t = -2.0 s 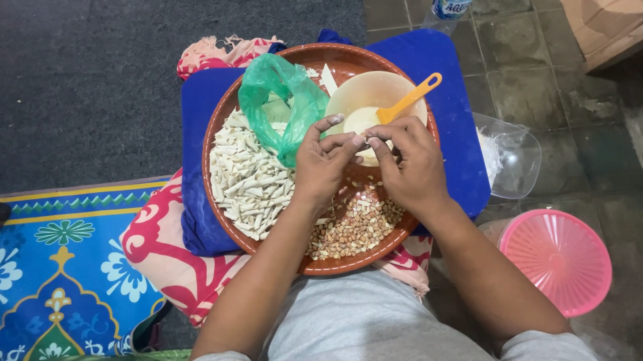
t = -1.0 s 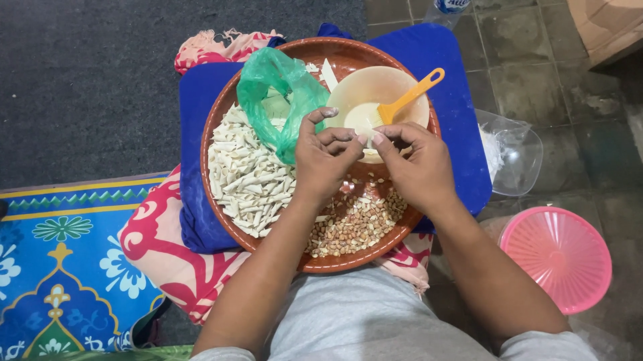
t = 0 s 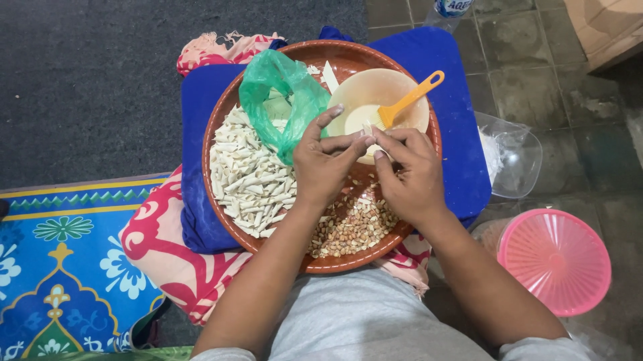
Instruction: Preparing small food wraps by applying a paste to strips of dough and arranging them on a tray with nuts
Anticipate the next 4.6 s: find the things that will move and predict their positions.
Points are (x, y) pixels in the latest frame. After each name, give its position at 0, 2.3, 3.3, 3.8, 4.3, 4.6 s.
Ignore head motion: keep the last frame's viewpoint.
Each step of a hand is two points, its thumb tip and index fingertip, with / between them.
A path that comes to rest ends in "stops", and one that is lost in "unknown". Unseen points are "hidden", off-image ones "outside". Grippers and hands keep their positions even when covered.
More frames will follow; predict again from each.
small square dough wrapper: (368, 131) (356, 130) (348, 122) (332, 132) (279, 166) hidden
left hand: (370, 142)/(341, 114) (357, 136)/(322, 106) (348, 123)/(319, 120) (336, 139)/(312, 131) (282, 172)/(263, 155) (247, 183)/(226, 168)

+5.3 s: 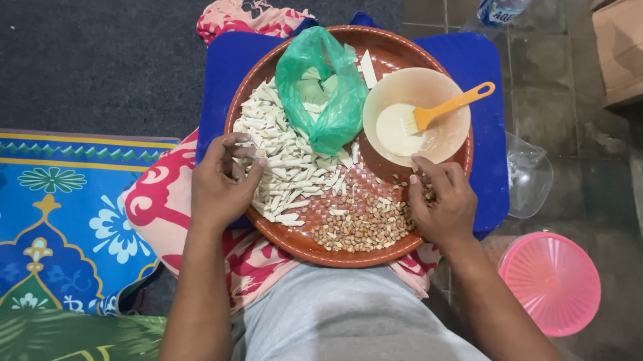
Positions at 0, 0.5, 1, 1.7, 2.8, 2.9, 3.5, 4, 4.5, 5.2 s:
translucent plastic bowl of paste: (416, 117) (416, 117) (416, 117) (416, 117) (416, 117) (416, 117) (416, 117) (416, 150) (395, 185) (404, 190)
orange pastry brush: (448, 105) (448, 105) (448, 105) (448, 105) (448, 105) (448, 105) (448, 105) (448, 105) (448, 105) (461, 177)
small square dough wrapper: hidden hidden hidden hidden (312, 97) (298, 109) (354, 210) (343, 204) (354, 202) (370, 189)
left hand: (259, 163)/(244, 141) (273, 208)/(266, 187) (274, 200)/(279, 189) (311, 106)/(319, 105) (300, 100)/(307, 93) (293, 116)/(293, 109) (342, 213)/(346, 197) (334, 207)/(342, 200) (346, 207)/(345, 198) (359, 191)/(360, 183)
right hand: (416, 178)/(413, 160) (421, 174)/(420, 155) (422, 176)/(427, 157) (420, 179)/(436, 159) (427, 186)/(439, 165) (431, 188)/(441, 167) (478, 157)/(516, 131) (465, 180)/(475, 142) (446, 182)/(456, 169) (495, 186)/(507, 183)

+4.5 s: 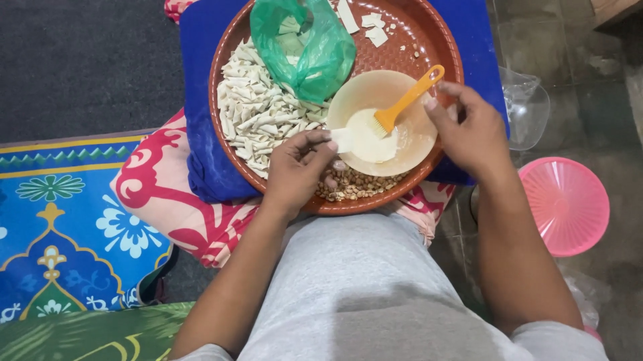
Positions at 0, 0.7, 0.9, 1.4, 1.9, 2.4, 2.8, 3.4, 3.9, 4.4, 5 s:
translucent plastic bowl of paste: (382, 123) (389, 120) (389, 120) (389, 120) (389, 120) (389, 120) (389, 120) (389, 120) (389, 120) (389, 120) (404, 73)
orange pastry brush: (406, 99) (443, 96) (456, 94) (452, 86) (448, 96) (443, 88) (445, 97) (447, 95) (450, 92) (442, 44) (442, 44)
small square dough wrapper: (342, 140) (355, 123) (365, 117) (380, 123) (376, 115) (378, 118) (377, 115) (377, 120) (372, 117) (356, 110) (344, 117)
left hand: (334, 145)/(332, 138) (343, 126)/(344, 120) (351, 121)/(354, 112) (368, 123)/(370, 116) (364, 116)/(362, 96) (368, 118)/(358, 91) (361, 111)/(350, 87) (364, 119)/(355, 92) (357, 117)/(347, 91) (341, 111)/(330, 89) (329, 118)/(317, 102)
right hand: (431, 108)/(440, 95) (476, 91)/(487, 83) (500, 89)/(507, 81) (494, 81)/(495, 78) (489, 88)/(490, 85) (482, 84)/(483, 83) (481, 86)/(487, 85) (481, 86)/(488, 83) (484, 84)/(492, 81) (435, 99)/(455, 88) (449, 82)/(449, 72)

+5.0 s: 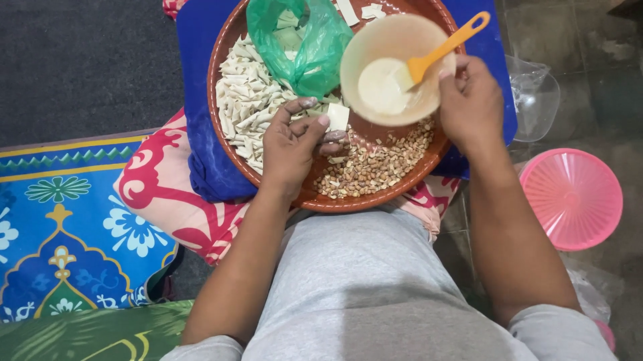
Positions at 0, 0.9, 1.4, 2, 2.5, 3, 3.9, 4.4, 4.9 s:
translucent plastic bowl of paste: (397, 70) (387, 48) stops
small square dough wrapper: (338, 117) (327, 143) (335, 146) (340, 145) (341, 143) (344, 147) (338, 145) (342, 155) (342, 154)
left hand: (322, 118)/(310, 103) (312, 146)/(302, 132) (321, 149)/(311, 135) (330, 153)/(317, 139) (335, 159)/(319, 141) (335, 157)/(321, 139) (335, 160)/(318, 140) stops
right hand: (444, 78)/(444, 67) (385, 180)/(388, 171) (380, 166)/(382, 159) (349, 160)/(350, 153) (350, 152)/(351, 148) (352, 152)/(354, 144) (349, 157)/(344, 149) (351, 155)/(349, 149) (348, 160)/(347, 156)

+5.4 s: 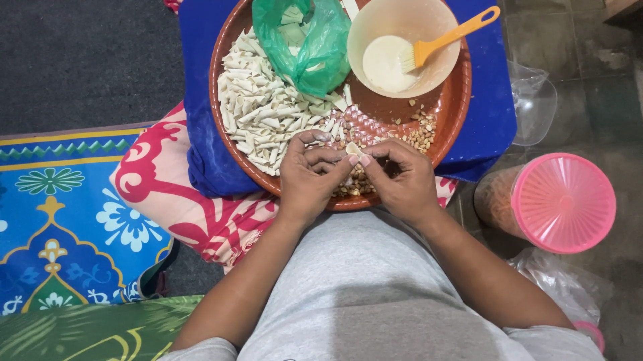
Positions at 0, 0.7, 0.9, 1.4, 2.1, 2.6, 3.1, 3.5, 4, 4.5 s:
left hand: (352, 159)/(325, 141) (350, 161)/(324, 140) (351, 162)/(324, 140) (358, 166)/(325, 140) (356, 163)/(326, 128) (350, 160)/(320, 128) (352, 161)/(324, 133) (354, 163)/(327, 133) (355, 163)/(327, 132) (355, 163)/(322, 138)
right hand: (362, 160)/(360, 156) (364, 163)/(359, 156) (365, 164)/(360, 156) (366, 166)/(361, 160) (367, 165)/(357, 151) (370, 163)/(361, 152) (370, 162)/(363, 154) (367, 162)/(366, 154) (369, 160)/(365, 149) (373, 159)/(369, 145)

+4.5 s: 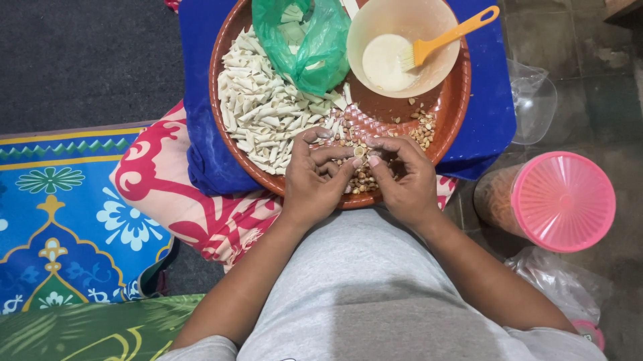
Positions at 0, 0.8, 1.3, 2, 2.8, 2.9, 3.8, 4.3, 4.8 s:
small square dough wrapper: (360, 150) (336, 137) (205, 65) (219, 106) (272, 124) (281, 131) (294, 147) (251, 133) (295, 145)
left hand: (354, 162)/(321, 137) (332, 142)/(306, 137) (208, 78)/(154, 81) (218, 111)/(179, 114) (273, 131)/(245, 117) (283, 137)/(257, 120) (295, 151)/(290, 132) (261, 133)/(253, 127) (280, 127)/(290, 122)
right hand: (372, 158)/(369, 144) (370, 160)/(367, 146) (371, 164)/(371, 147) (371, 160)/(367, 146) (366, 161)/(362, 148) (365, 162)/(361, 149) (360, 165)/(356, 154) stops

